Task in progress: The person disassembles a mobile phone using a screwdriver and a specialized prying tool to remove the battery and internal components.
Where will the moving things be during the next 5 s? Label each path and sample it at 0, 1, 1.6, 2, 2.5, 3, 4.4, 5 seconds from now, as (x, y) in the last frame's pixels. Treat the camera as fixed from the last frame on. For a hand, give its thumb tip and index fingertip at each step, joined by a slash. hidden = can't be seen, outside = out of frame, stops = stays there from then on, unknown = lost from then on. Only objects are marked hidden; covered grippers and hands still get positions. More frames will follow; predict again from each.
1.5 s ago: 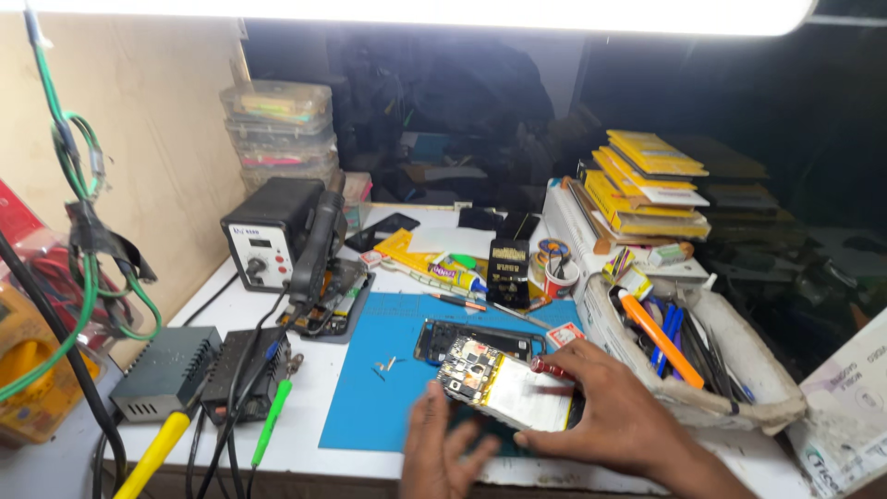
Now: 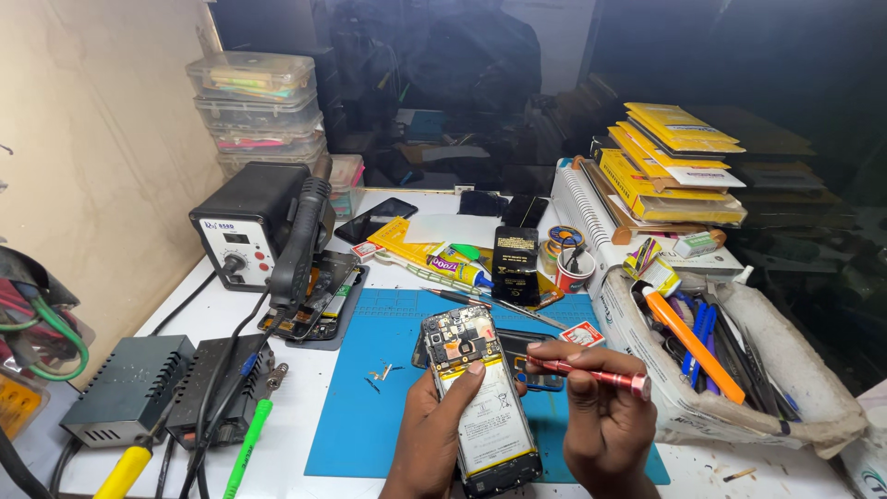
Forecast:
opened phone chassis with battery: (481, 402) (481, 404) (480, 405) (474, 406) (465, 408) (466, 414) (466, 417) (471, 410)
red precision screwdriver: (589, 373) (578, 382) (575, 362) (564, 398) (556, 420) (556, 425) (551, 428) (555, 418)
left hand: (478, 366)/(494, 364) (479, 371)/(490, 360) (478, 370)/(483, 350) (470, 364)/(475, 353) (471, 365)/(480, 364) (460, 364)/(475, 367) (442, 366)/(470, 372) (453, 358)/(472, 362)
right hand: (579, 375)/(583, 357) (555, 383)/(557, 367) (579, 361)/(568, 355) (547, 397)/(544, 383) (544, 415)/(533, 405) (542, 416)/(531, 409) (532, 420)/(524, 410) (531, 413)/(523, 405)

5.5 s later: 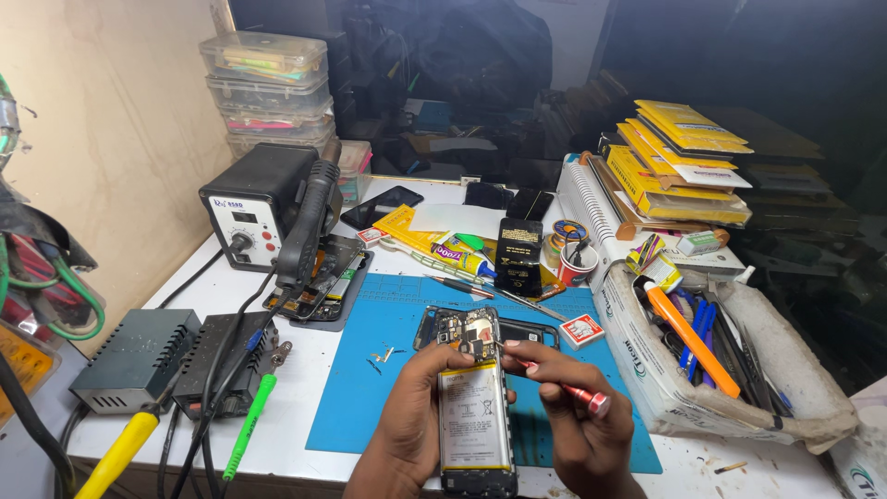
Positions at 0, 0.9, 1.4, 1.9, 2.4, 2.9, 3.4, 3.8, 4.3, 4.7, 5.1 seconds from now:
opened phone chassis with battery: (473, 402) (477, 411) (482, 414) (482, 410) (483, 409) (491, 408) (493, 408) (487, 401) (445, 390) (452, 393) (452, 378)
red precision screwdriver: (565, 387) (623, 337) (532, 316) (532, 302) (526, 302) (519, 291) (533, 280) (593, 254) (585, 318) (476, 337) (537, 309)
phone motherboard: (470, 334) (463, 340) (460, 345) (462, 344) (458, 345) (463, 344) (476, 330) (522, 265) (490, 315) (474, 325) (460, 333)
left hand: (464, 357)/(489, 355) (503, 356)/(488, 340) (505, 354)/(482, 332) (466, 355)/(466, 337) (479, 352)/(465, 334) (505, 376)/(463, 337) (504, 375)/(462, 333) (494, 362)/(459, 334) (425, 353)/(416, 327) (435, 361)/(414, 325) (434, 357)/(410, 326)
right hand: (542, 386)/(533, 373) (633, 321)/(601, 317) (493, 333)/(495, 316) (484, 327)/(487, 325) (478, 324)/(480, 322) (481, 311)/(484, 317) (494, 303)/(504, 316) (555, 259)/(556, 271) (520, 304)/(524, 300) (491, 348)/(476, 328) (518, 320)/(516, 303)

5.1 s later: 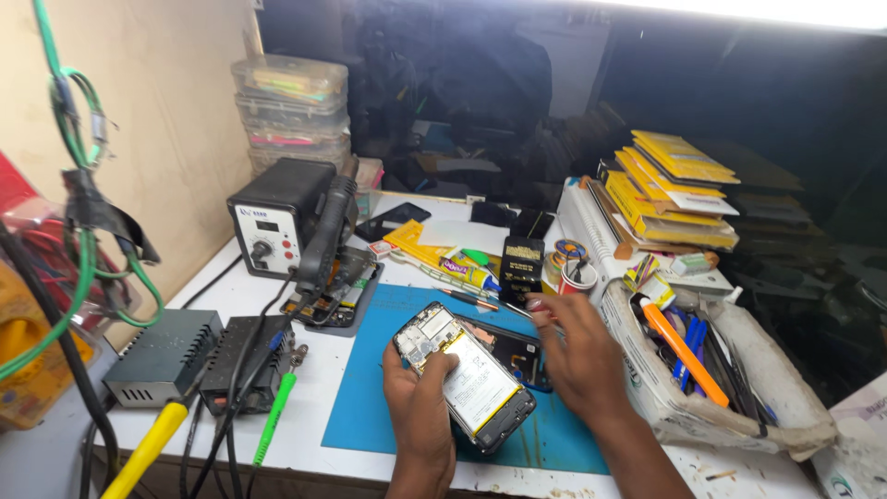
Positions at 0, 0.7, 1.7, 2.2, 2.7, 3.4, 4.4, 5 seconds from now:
opened phone chassis with battery: (464, 376) (498, 381) (498, 377) (511, 431) (508, 415) (508, 399) stops
red precision screwdriver: (541, 319) (556, 318) stops
orange utility knife: (683, 352) (683, 352) (683, 352) (683, 352) (683, 352) hidden (678, 302) (548, 360)
left hand: (449, 355)/(426, 327) (499, 359)/(458, 324) (505, 378)/(491, 352) (447, 365)/(429, 356) (485, 458)/(454, 373) (481, 428)/(454, 366) (485, 425)/(448, 367) (487, 409)/(472, 396)
right hand: (526, 325)/(524, 309) (572, 334)/(563, 315) (510, 442)/(527, 362) (540, 478)/(528, 381) (531, 458)/(528, 383) (537, 267)/(539, 258) (677, 299)/(669, 268) (575, 352)/(565, 335)

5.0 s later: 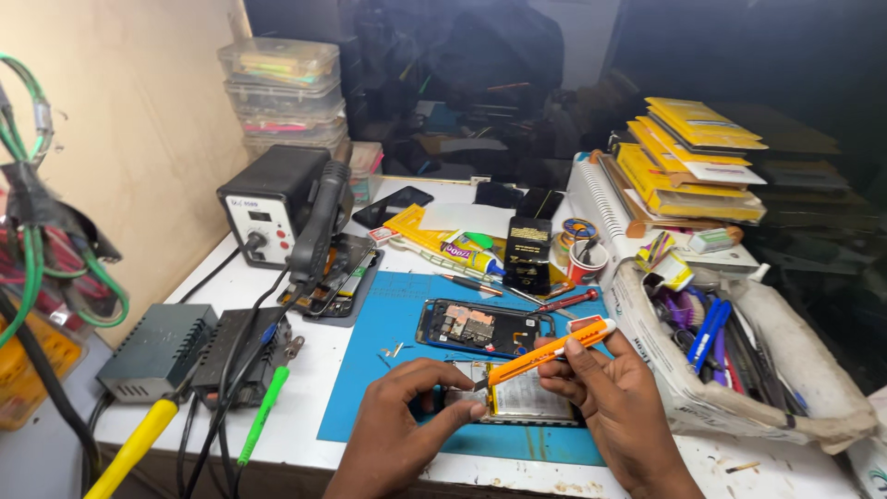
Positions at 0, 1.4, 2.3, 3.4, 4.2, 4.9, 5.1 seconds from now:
opened phone chassis with battery: (510, 396) (504, 390) (508, 377) (507, 368) stops
orange utility knife: (552, 351) (602, 405) (600, 425) (593, 420) (594, 413) (592, 408) (588, 414)
left hand: (480, 409)/(466, 395) (474, 437)/(455, 356) (468, 394)/(459, 356) (465, 372)/(460, 366) (459, 366)/(460, 367) stops
right hand: (577, 344)/(567, 325) (598, 404)/(584, 382) (593, 429)/(567, 399) (577, 418)/(559, 397) (595, 401)/(571, 395) (593, 393)/(569, 388) (580, 409)/(559, 391)

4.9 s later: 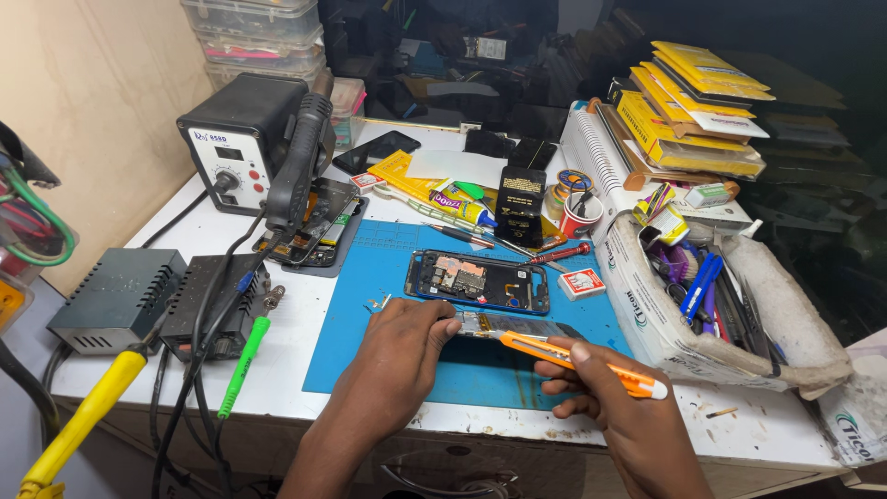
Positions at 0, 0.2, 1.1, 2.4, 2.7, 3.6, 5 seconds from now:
opened phone chassis with battery: (507, 327) (509, 327) (498, 322) (493, 326) (493, 333) stops
orange utility knife: (582, 365) (579, 371) (580, 351) (583, 359) (574, 376) (569, 382) (565, 370)
left hand: (453, 321)/(453, 324) (452, 321)/(451, 326) (453, 317)/(452, 321) (452, 347)/(439, 302) (445, 352)/(438, 303) (450, 364)/(435, 298) (452, 364)/(435, 299)
right hand: (586, 351)/(560, 345) (574, 365)/(551, 348) (584, 341)/(553, 339) (574, 360)/(554, 344) (563, 378)/(548, 361) (562, 394)/(540, 367) (556, 371)/(542, 364)

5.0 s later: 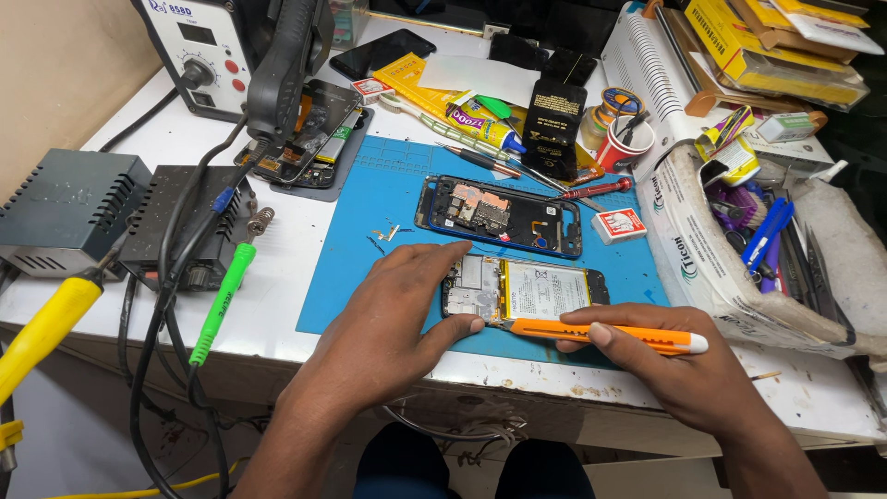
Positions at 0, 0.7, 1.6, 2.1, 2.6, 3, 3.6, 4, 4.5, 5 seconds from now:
opened phone chassis with battery: (524, 292) (526, 294) (554, 310) (549, 307) (551, 310) (547, 306) (550, 313) (553, 313) (554, 314) (536, 309)
orange utility knife: (607, 335) (600, 330) (672, 310) (642, 348) (615, 352) (605, 347) (647, 315) (652, 316) (657, 313) (618, 291)
left hand: (479, 326)/(459, 245) (478, 329)/(462, 245) (488, 352)/(528, 338) (488, 316)/(486, 307) (499, 351)/(498, 315) (507, 361)/(499, 327) (499, 328)/(501, 322) (504, 323)/(507, 317) (501, 326)/(514, 313) (489, 345)/(492, 272)
right hand: (598, 337)/(577, 325) (595, 324)/(567, 314) (677, 297)/(635, 278) (640, 344)/(619, 303) (602, 354)/(583, 338) (596, 348)/(571, 331) (644, 310)/(612, 295) (648, 310)/(618, 295) (651, 308)/(620, 289) (579, 333)/(583, 287)

